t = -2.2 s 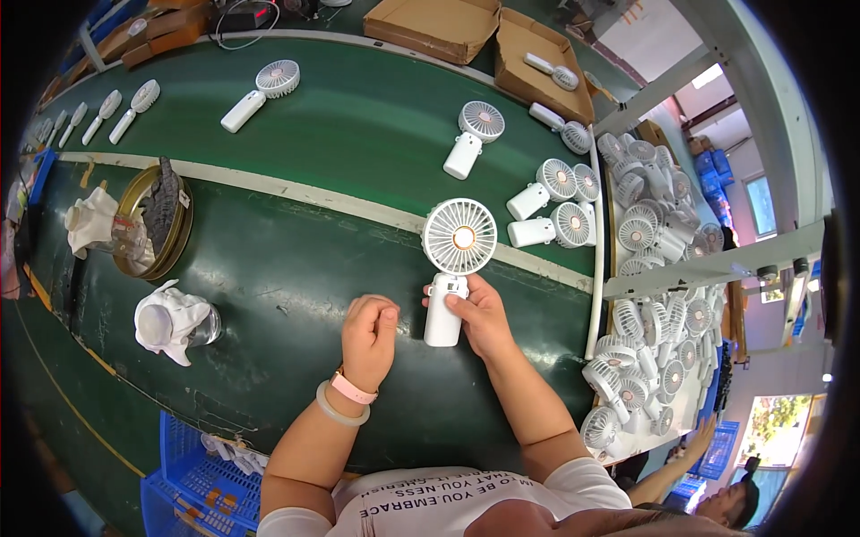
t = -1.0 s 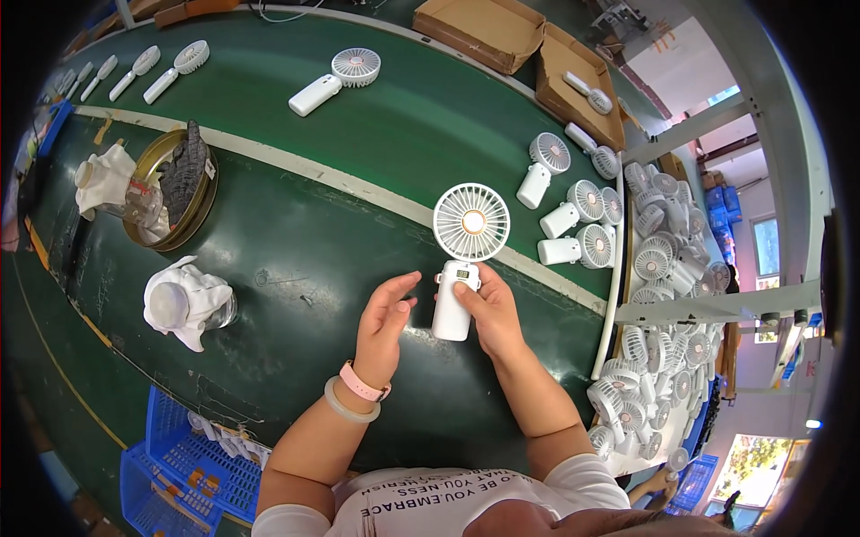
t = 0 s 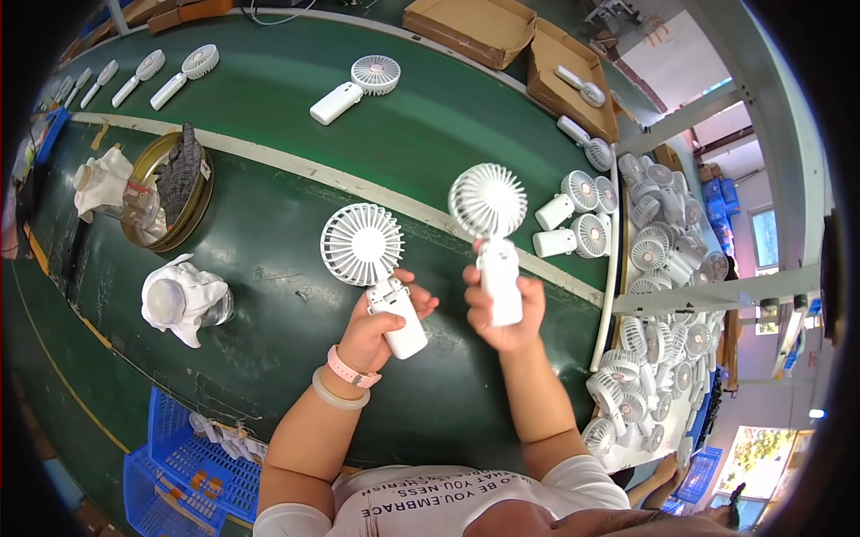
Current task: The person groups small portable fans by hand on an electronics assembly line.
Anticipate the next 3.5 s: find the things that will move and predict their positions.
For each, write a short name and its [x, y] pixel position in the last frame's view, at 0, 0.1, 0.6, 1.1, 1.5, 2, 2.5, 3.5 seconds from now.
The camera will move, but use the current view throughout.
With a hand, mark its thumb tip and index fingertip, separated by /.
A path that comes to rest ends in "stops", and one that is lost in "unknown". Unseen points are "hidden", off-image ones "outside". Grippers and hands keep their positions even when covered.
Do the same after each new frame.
white handheld fan: [374, 275] [378, 277] [389, 278] [394, 279] [406, 285] [385, 281] [378, 278] [379, 291]
white handheld fan: [493, 239] [493, 256] [486, 272] [477, 276] [483, 271] [432, 265] [427, 273] [446, 284]
white handheld fan: [568, 199] [568, 199] [568, 199] [568, 199] [568, 199] [574, 195] [508, 209] [487, 271]
left hand: [399, 321]/[410, 276] [399, 322]/[413, 277] [376, 286]/[421, 280] [381, 289]/[423, 281] [390, 288]/[425, 290] [369, 281]/[408, 281] [366, 275]/[422, 278] [369, 290]/[417, 282]
right hand: [526, 276]/[481, 240] [524, 288]/[474, 258] [483, 299]/[467, 273] [466, 301]/[459, 275] [460, 300]/[456, 276] [546, 195]/[562, 191] [536, 241]/[507, 225] [477, 302]/[478, 274]

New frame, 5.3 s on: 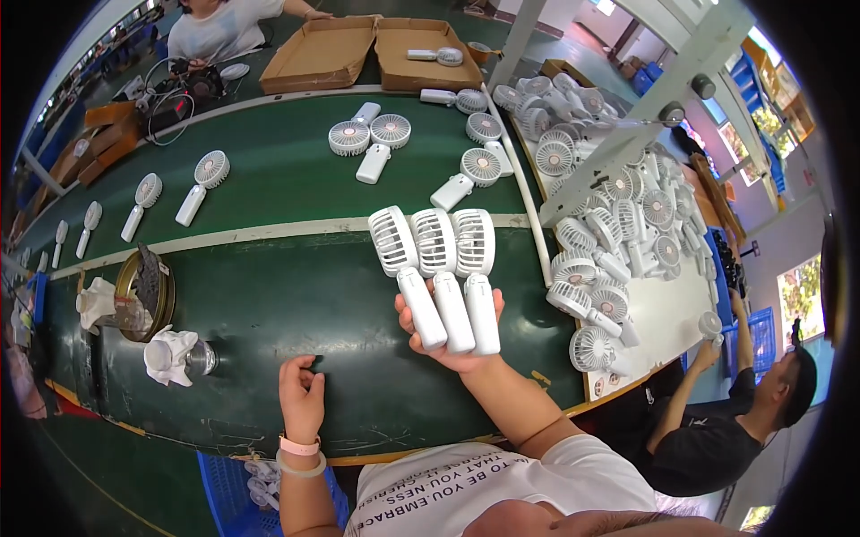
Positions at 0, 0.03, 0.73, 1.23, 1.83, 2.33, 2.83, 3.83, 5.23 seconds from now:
white handheld fan: [406, 273] [409, 274] [683, 308] [669, 270] hidden hidden hidden hidden hidden
white handheld fan: [443, 274] [446, 275] [688, 310] [673, 273] hidden hidden hidden hidden hidden
white handheld fan: [477, 275] [481, 277] [694, 312] [677, 274] hidden hidden hidden hidden hidden
white handheld fan: [355, 130] [355, 130] [355, 130] [355, 130] [355, 130] [355, 130] [407, 137] [354, 228] [321, 249]
white handheld fan: [383, 145] [383, 145] [383, 145] [383, 145] [383, 145] [383, 145] [383, 145] [452, 146] [425, 140]
white handheld fan: [203, 184] [203, 184] [203, 184] [203, 184] [203, 184] [203, 184] [203, 184] [203, 184] [297, 166]
left hand: [319, 377]/[311, 358] [320, 378]/[313, 359] [305, 334]/[305, 332] [257, 333]/[255, 326] [261, 327]/[275, 314] [344, 282]/[348, 281] [340, 284]/[348, 282] [329, 265]/[365, 255] [343, 270]/[343, 250]
right hand: [505, 292]/[430, 281] [508, 292]/[433, 281] [684, 312]/[675, 301] [678, 280]/[668, 282] [692, 264]/[691, 260] [458, 177]/[464, 157] [401, 165]/[403, 136] [449, 159]/[462, 140] [331, 208]/[332, 193]

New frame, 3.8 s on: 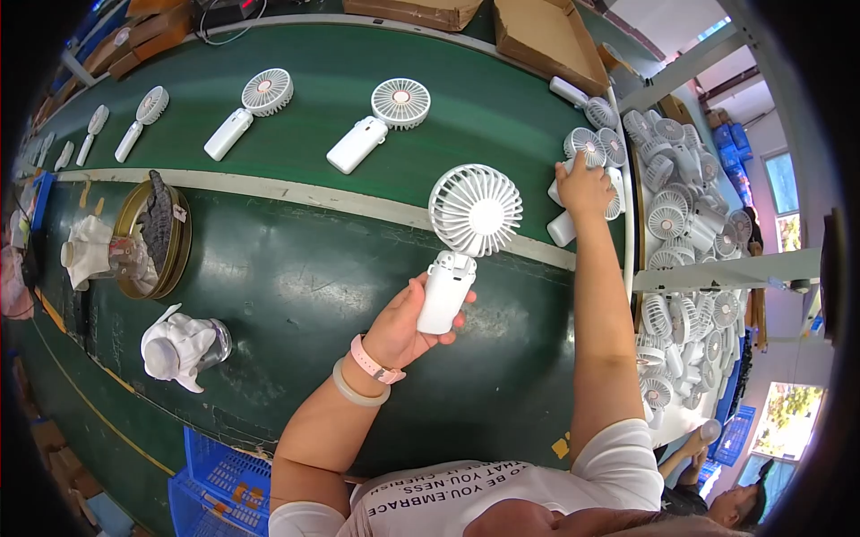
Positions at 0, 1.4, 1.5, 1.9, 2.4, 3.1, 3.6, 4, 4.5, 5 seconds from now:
white handheld fan: [464, 244] [415, 260] [424, 269] [435, 277] [433, 267] [396, 255] [420, 274] [415, 273] [419, 275] [408, 267]
white handheld fan: [576, 161] [580, 164] [580, 164] [580, 164] [552, 148] [522, 235] [509, 255] [502, 259] [499, 259] [450, 261]
white handheld fan: [586, 215] [586, 215] [586, 215] [586, 215] [586, 215] [586, 215] [586, 215] [586, 215] [586, 215] [599, 202]
white handheld fan: [383, 121] [433, 141] [404, 169] [307, 297] stops
left hand: [413, 276]/[457, 271] [431, 290]/[433, 258] [434, 303]/[443, 269] [444, 311]/[461, 278] [444, 293]/[450, 268] [405, 276]/[415, 253] [402, 276]/[436, 278] [399, 276]/[430, 276] [401, 275]/[432, 275] [391, 266]/[425, 271]
right hand: [564, 171]/[584, 155] [422, 185]/[428, 167] [412, 214]/[416, 189] [483, 196]/[499, 168] [534, 186]/[550, 157] [544, 279]/[507, 242] [504, 281]/[492, 253] [494, 279]/[488, 253] [488, 280]/[482, 256] [560, 219]/[587, 202]

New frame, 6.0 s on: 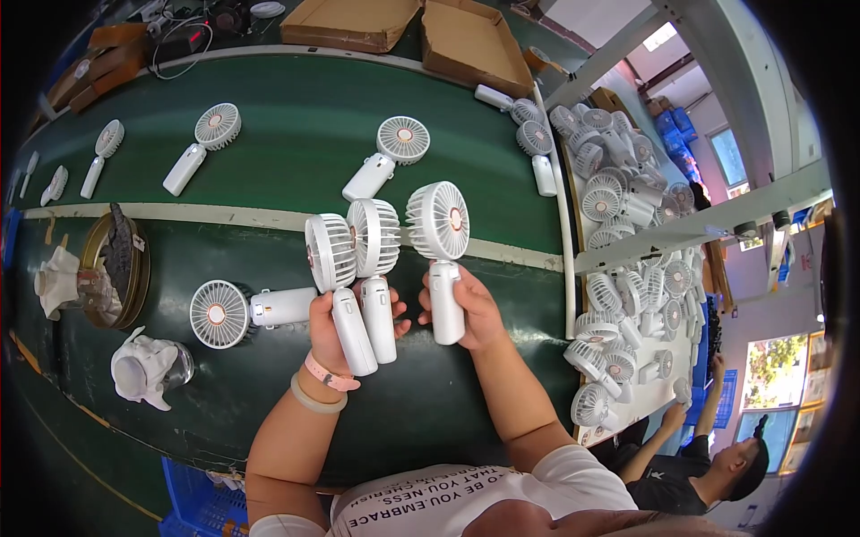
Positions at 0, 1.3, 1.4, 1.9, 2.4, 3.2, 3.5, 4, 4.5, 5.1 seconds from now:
white handheld fan: [340, 289] [429, 293] [440, 300] [538, 350] [674, 373] [647, 337] hidden hidden hidden hidden
white handheld fan: [375, 275] [438, 302] [474, 300] [564, 340] [676, 376] [650, 340] hidden hidden hidden hidden
white handheld fan: [442, 259] [458, 323] [523, 316] [616, 365] [680, 378] [655, 344] hidden hidden hidden hidden
white handheld fan: [390, 157] [390, 157] [390, 157] [390, 157] [467, 171] [522, 252] [470, 274] [421, 264] [399, 261] [411, 271]
left hand: [325, 287]/[383, 281] [427, 354]/[414, 295] [434, 372]/[411, 303] [440, 360]/[435, 323] [439, 205]/[421, 175] [462, 287]/[481, 262] [448, 311]/[454, 261] [396, 293]/[438, 272] [389, 291]/[430, 266] [390, 292]/[435, 276]
right hand: [461, 285]/[435, 266] [443, 353]/[417, 303] [524, 333]/[447, 305] [614, 364]/[551, 335] [675, 370]/[664, 364] [662, 347]/[676, 350] [685, 337]/[698, 326] [492, 286]/[486, 272] [406, 333]/[418, 280] [431, 300]/[424, 303]

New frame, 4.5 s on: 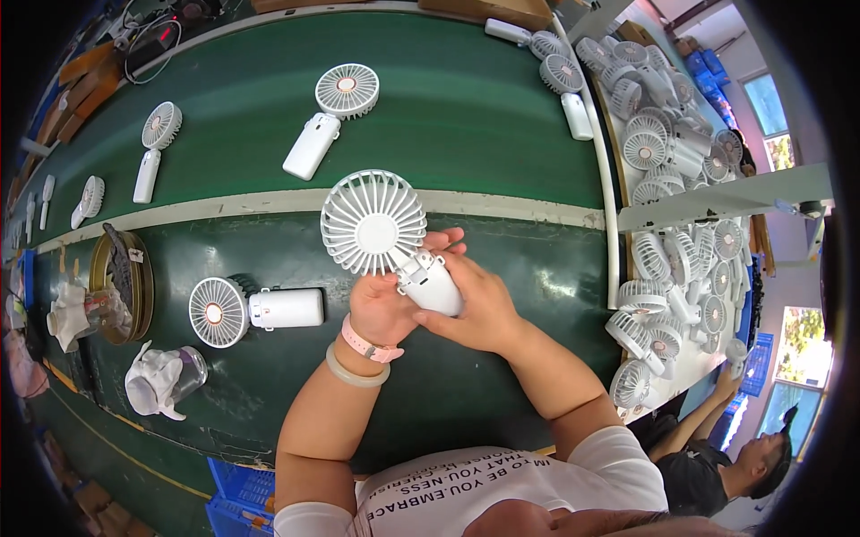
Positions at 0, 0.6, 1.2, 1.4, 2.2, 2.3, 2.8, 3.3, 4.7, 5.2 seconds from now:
white handheld fan: [392, 246] [409, 254] [396, 244] [425, 207] outside stops
white handheld fan: [525, 38] [525, 38] [525, 38] [525, 38] [525, 38] [525, 38] [498, 45] [489, 35] [505, 229] [504, 226]
white handheld fan: [333, 117] [333, 117] [333, 117] [333, 117] [333, 117] [333, 117] [333, 117] [333, 117] [434, 242] [424, 303]
left hand: [393, 274]/[443, 237] [395, 275]/[449, 250] [385, 261]/[441, 241] [383, 253]/[435, 222] [406, 277]/[435, 251] [408, 277]/[436, 250] [411, 278]/[436, 251] [394, 253]/[446, 237] [433, 260]/[435, 225] [423, 306]/[420, 273]
right hand: [423, 315]/[432, 253] [447, 277]/[442, 278] [438, 283]/[426, 263] [439, 255]/[422, 247] [531, 52]/[554, 32] [528, 57]/[547, 36] [509, 65]/[531, 40] [512, 64]/[509, 40] [532, 253]/[495, 243] [536, 247]/[493, 235]

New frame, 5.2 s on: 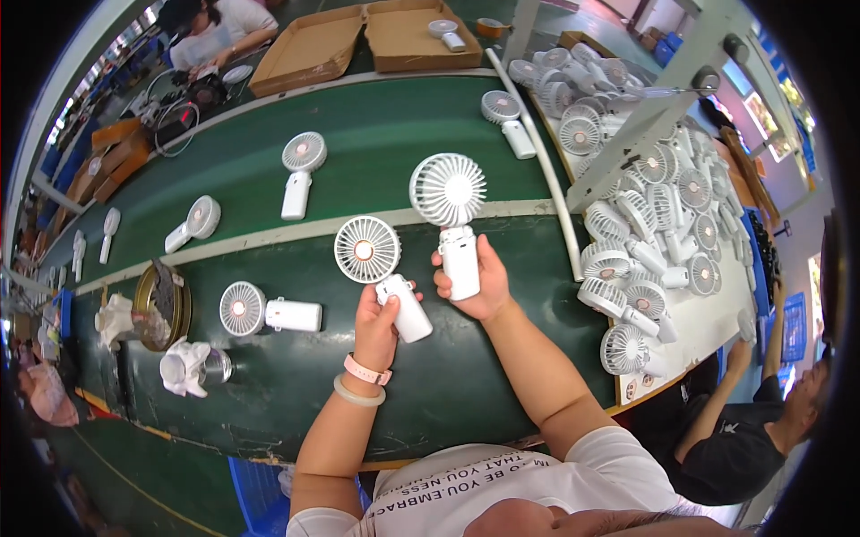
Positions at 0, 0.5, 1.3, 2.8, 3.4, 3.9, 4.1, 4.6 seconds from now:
white handheld fan: [453, 223] [453, 224] [432, 249] [419, 255] [369, 283] [361, 285] stops
white handheld fan: [382, 275] [382, 287] [370, 286] [367, 294] [346, 291] [336, 296] stops
white handheld fan: [301, 170] [301, 170] [301, 170] [301, 170] [382, 152] [340, 238] [351, 243] [378, 243]
left hand: [397, 295]/[395, 273] [396, 308]/[399, 287] [388, 305]/[384, 276] [357, 299]/[380, 281] [339, 295]/[380, 280] [330, 301]/[379, 284] [327, 305]/[380, 289] [328, 309]/[381, 291]
right hand: [484, 234]/[444, 231] [486, 237]/[447, 229] [452, 262]/[432, 252] [422, 287]/[417, 263] [396, 199]/[396, 174] [450, 257]/[414, 253] [460, 264]/[415, 269] [429, 280]/[421, 264]

